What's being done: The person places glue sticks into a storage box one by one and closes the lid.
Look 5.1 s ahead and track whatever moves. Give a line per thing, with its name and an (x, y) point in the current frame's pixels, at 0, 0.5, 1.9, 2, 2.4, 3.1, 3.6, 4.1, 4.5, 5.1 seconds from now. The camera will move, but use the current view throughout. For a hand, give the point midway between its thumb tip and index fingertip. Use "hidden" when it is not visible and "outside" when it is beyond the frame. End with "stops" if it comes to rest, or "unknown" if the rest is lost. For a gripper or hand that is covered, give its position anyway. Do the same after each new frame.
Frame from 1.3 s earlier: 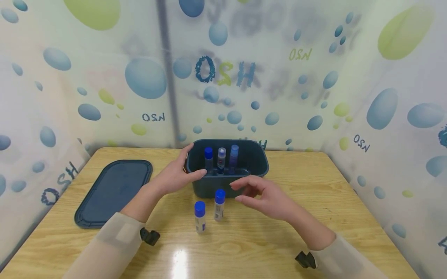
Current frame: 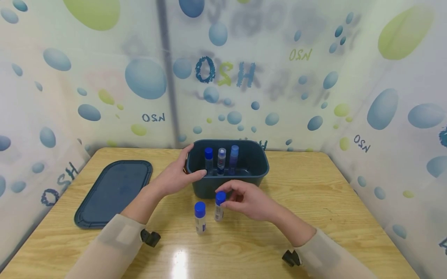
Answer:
white glue stick with blue cap: (220, 206) (227, 208) (263, 161) (264, 157) (262, 149) (251, 155) (247, 156) (246, 158) stops
right hand: (216, 199) (224, 200) (266, 148) (266, 144) (264, 136) (249, 142) (244, 144) (242, 148) stops

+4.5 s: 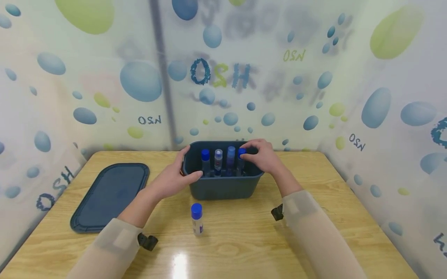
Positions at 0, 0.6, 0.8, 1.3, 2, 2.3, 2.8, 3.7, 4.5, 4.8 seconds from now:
right hand: (237, 152) (237, 152) (237, 152) (238, 151) (241, 146) (241, 143) (234, 158) (219, 196) (194, 209) (192, 211)

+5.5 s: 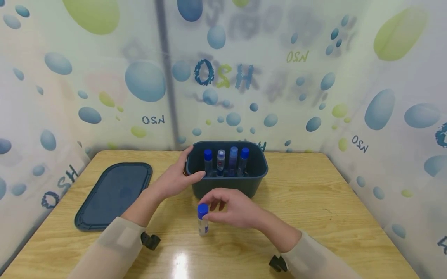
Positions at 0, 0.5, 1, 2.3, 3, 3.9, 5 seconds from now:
white glue stick with blue cap: (203, 219) (218, 214) (230, 199) (230, 153) (216, 161) (210, 170) (210, 169)
right hand: (198, 212) (213, 205) (227, 189) (227, 141) (211, 151) (204, 163) (205, 163)

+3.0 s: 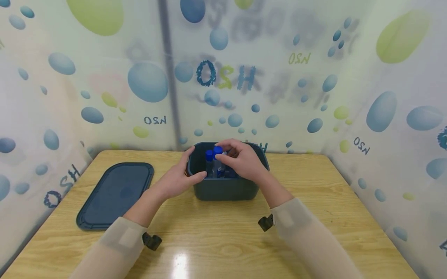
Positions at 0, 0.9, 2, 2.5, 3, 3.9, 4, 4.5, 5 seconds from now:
white glue stick with blue cap: (218, 161) (212, 170) stops
right hand: (212, 152) (206, 163) (207, 163) (207, 163) (207, 162) (209, 157) (210, 156) (215, 147) (238, 150)

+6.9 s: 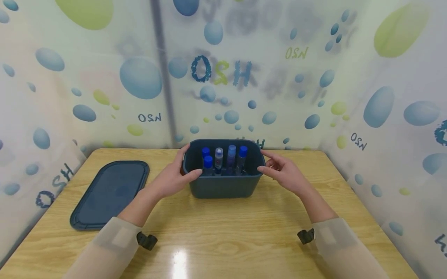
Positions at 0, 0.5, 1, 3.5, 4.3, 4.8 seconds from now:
left hand: (191, 157) (191, 157) (157, 160) (68, 219) (67, 212) (75, 202)

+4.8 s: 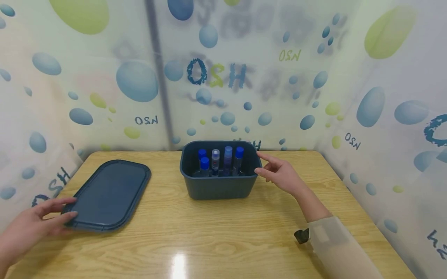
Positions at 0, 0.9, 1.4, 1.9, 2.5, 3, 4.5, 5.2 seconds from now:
dark blue box lid: (108, 195) (111, 188) (117, 175) (127, 161) (147, 137) (172, 124) (222, 132) (223, 134)
left hand: (72, 205) (74, 195) (83, 186) (95, 173) (117, 149) (143, 132) (191, 140) (186, 135)
right hand: (253, 162) (253, 161) (252, 161) (252, 161) (252, 160) (259, 148) (257, 124) (259, 133)

